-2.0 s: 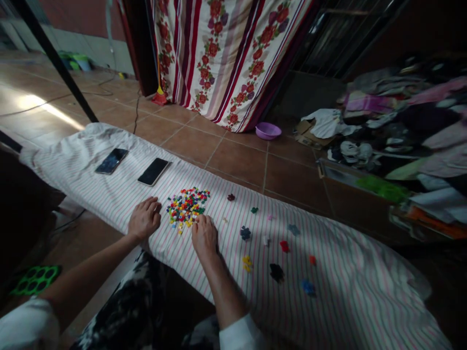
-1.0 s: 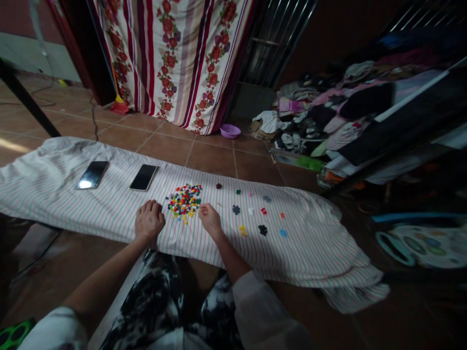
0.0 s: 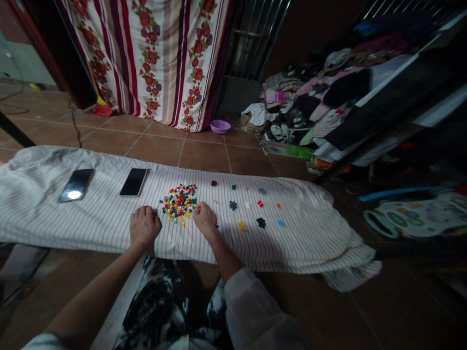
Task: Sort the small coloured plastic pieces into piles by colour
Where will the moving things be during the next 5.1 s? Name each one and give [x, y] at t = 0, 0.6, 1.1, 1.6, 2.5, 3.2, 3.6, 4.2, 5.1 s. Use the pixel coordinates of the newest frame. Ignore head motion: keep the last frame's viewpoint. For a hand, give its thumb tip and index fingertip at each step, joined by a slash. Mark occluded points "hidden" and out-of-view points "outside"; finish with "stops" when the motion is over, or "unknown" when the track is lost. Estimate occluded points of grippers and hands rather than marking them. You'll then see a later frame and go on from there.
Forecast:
small beige plastic piece: [196, 207] [203, 204] [215, 196] [214, 200] hidden hidden hidden hidden hidden
right hand: [199, 211]/[195, 208] [206, 206]/[202, 204] [218, 199]/[213, 198] [216, 204]/[211, 199] [216, 203]/[212, 198] [218, 205]/[213, 199] [221, 206]/[214, 200] [197, 213]/[189, 210] [188, 208]/[186, 208]

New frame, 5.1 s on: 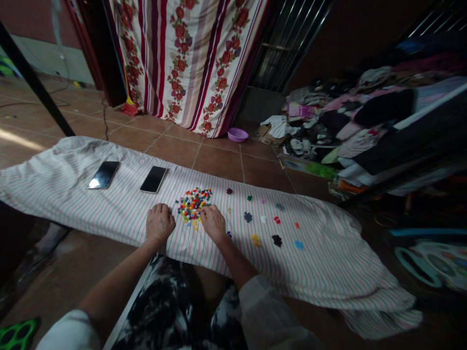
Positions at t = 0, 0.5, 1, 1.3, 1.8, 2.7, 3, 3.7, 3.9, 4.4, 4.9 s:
small beige plastic piece: hidden hidden hidden [208, 214] [206, 213] [202, 211] [203, 211] [230, 208] [229, 210] [229, 209] hidden

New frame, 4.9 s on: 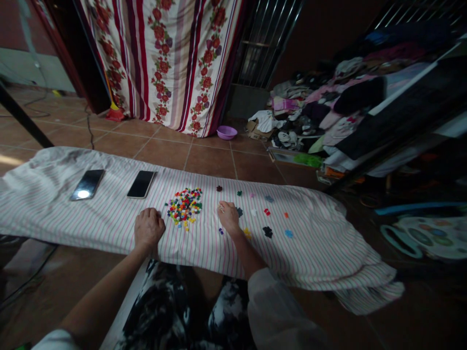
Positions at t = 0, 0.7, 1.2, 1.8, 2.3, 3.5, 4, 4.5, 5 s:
small beige plastic piece: hidden hidden hidden hidden hidden [191, 204] [215, 207] stops
right hand: [220, 209]/[218, 203] [215, 209]/[214, 206] [217, 208]/[215, 206] [216, 207]/[217, 201] [193, 211]/[187, 210] [193, 208]/[188, 205] [217, 209]/[215, 207] [223, 215]/[221, 212] [221, 212]/[217, 210]

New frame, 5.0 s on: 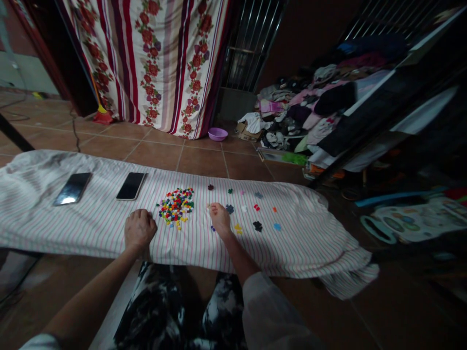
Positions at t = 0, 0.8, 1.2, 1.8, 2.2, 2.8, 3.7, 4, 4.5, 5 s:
small beige plastic piece: hidden hidden hidden hidden hidden hidden [183, 207] [188, 208] [209, 207] [209, 208]
right hand: [213, 210]/[209, 208] [211, 211]/[209, 204] [209, 210]/[208, 207] [208, 208]/[207, 206] [209, 208]/[207, 203] [184, 215]/[179, 216] [182, 213]/[182, 213] [191, 212]/[191, 210] [215, 211]/[213, 208] [213, 212]/[213, 207]

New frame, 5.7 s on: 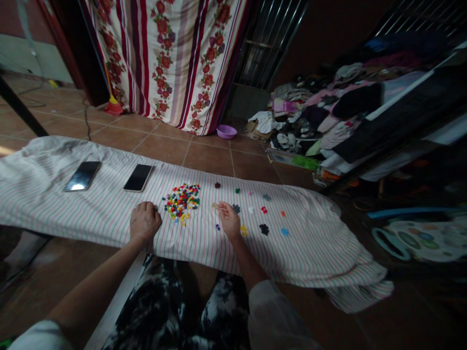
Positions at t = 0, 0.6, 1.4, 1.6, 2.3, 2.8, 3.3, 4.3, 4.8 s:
right hand: [221, 210]/[219, 204] [221, 213]/[214, 212] [215, 207]/[207, 204] [205, 204]/[197, 201] [200, 213]/[192, 207] [196, 210]/[188, 202] [190, 201]/[186, 203] [188, 201]/[186, 203] [192, 200]/[190, 201]

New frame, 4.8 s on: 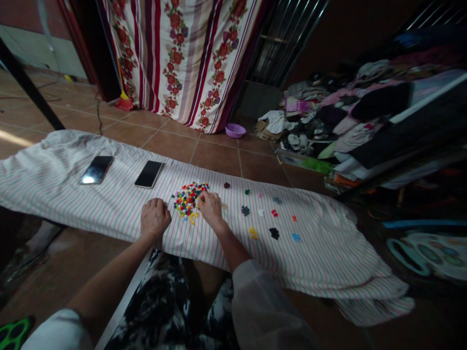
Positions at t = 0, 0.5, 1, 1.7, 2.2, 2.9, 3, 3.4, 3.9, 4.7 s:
small beige plastic piece: [200, 196] [220, 197] [224, 203] [223, 204] hidden hidden hidden hidden hidden hidden
right hand: [201, 199]/[199, 200] [221, 200]/[218, 199] [227, 203]/[224, 202] [230, 206]/[222, 202] [221, 206]/[218, 203] [222, 206]/[218, 203] [222, 206]/[218, 204] [223, 205]/[219, 203] [229, 206]/[221, 199] [198, 206]/[193, 206]

